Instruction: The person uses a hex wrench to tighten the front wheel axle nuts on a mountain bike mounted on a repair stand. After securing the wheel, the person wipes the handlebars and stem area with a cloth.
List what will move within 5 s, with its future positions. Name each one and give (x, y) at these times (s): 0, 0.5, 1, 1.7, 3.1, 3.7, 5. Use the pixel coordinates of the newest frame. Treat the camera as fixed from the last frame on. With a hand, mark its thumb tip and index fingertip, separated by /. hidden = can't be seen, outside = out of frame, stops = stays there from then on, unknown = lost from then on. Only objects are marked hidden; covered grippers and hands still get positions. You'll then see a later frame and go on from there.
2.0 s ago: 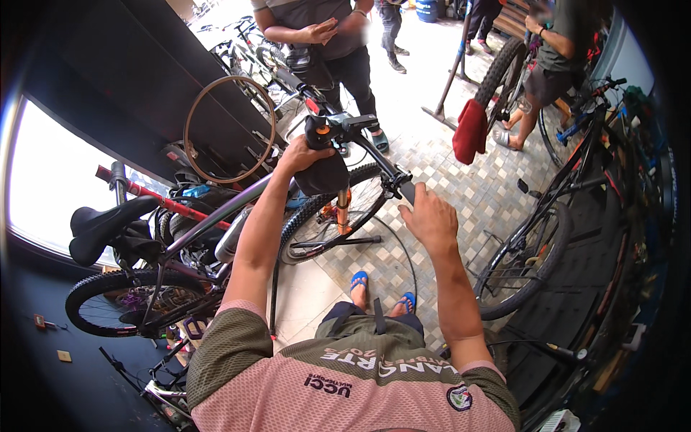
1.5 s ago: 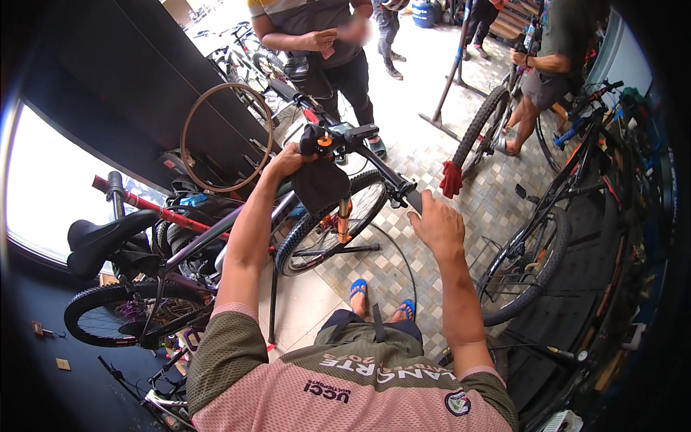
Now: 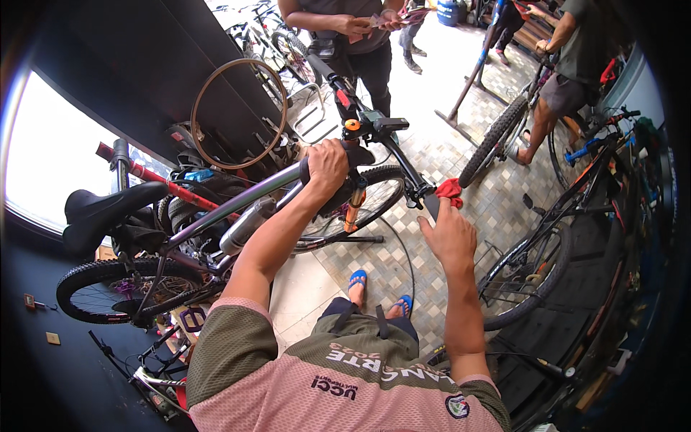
dark cloth: (333, 178) (340, 171) (258, 215) (321, 175) (339, 361) outside hidden
left hand: (339, 150)/(329, 149) (337, 156)/(330, 133) (231, 206)/(224, 184) (337, 159)/(330, 140) (338, 378)/(351, 352) (352, 373)/(340, 375) (188, 314)/(199, 307)
right hand: (424, 219)/(443, 209) (426, 218)/(446, 210) (436, 210)/(451, 203) (429, 215)/(449, 203) (316, 370)/(331, 353) outside (434, 204)/(471, 184)

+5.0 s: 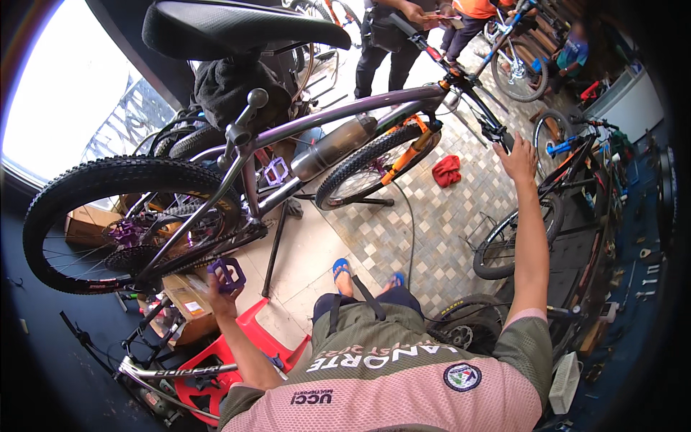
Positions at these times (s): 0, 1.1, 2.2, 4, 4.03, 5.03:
purple bike pedal: (227, 274) (282, 242) (223, 274) (230, 274) (238, 269) (281, 241)
left hand: (210, 274)/(219, 266) (289, 235)/(287, 236) (234, 271)/(233, 279) (243, 275)/(243, 278) (251, 269)/(253, 271) (282, 248)/(277, 253)
right hand: (496, 144)/(518, 134) (493, 126)/(500, 135) (493, 130)/(503, 137) (499, 131)/(509, 137) (499, 131)/(509, 137) (505, 78)/(480, 91)

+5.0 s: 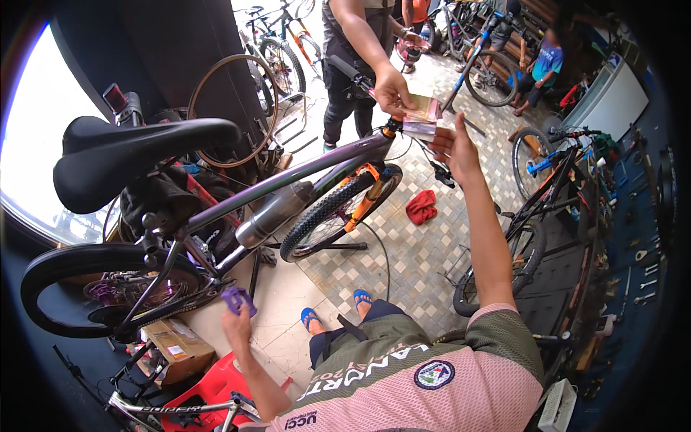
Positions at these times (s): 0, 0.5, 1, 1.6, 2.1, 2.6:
purple bike pedal: (239, 301) (266, 289) (277, 289) hidden hidden hidden
bunch of banknotes: (421, 116) (415, 128) (417, 203) (416, 383) (464, 423) (575, 393)
left hand: (242, 307)/(239, 310) (277, 295)/(269, 297) (306, 309)/(304, 304) (425, 384)/(437, 374) (483, 418)/(478, 422) (471, 389)/(471, 379)
right hand: (458, 116)/(433, 134) (421, 115)/(416, 117) (420, 206)/(414, 201) (414, 394)/(414, 385) (463, 429)/(463, 421) (576, 389)/(575, 387)

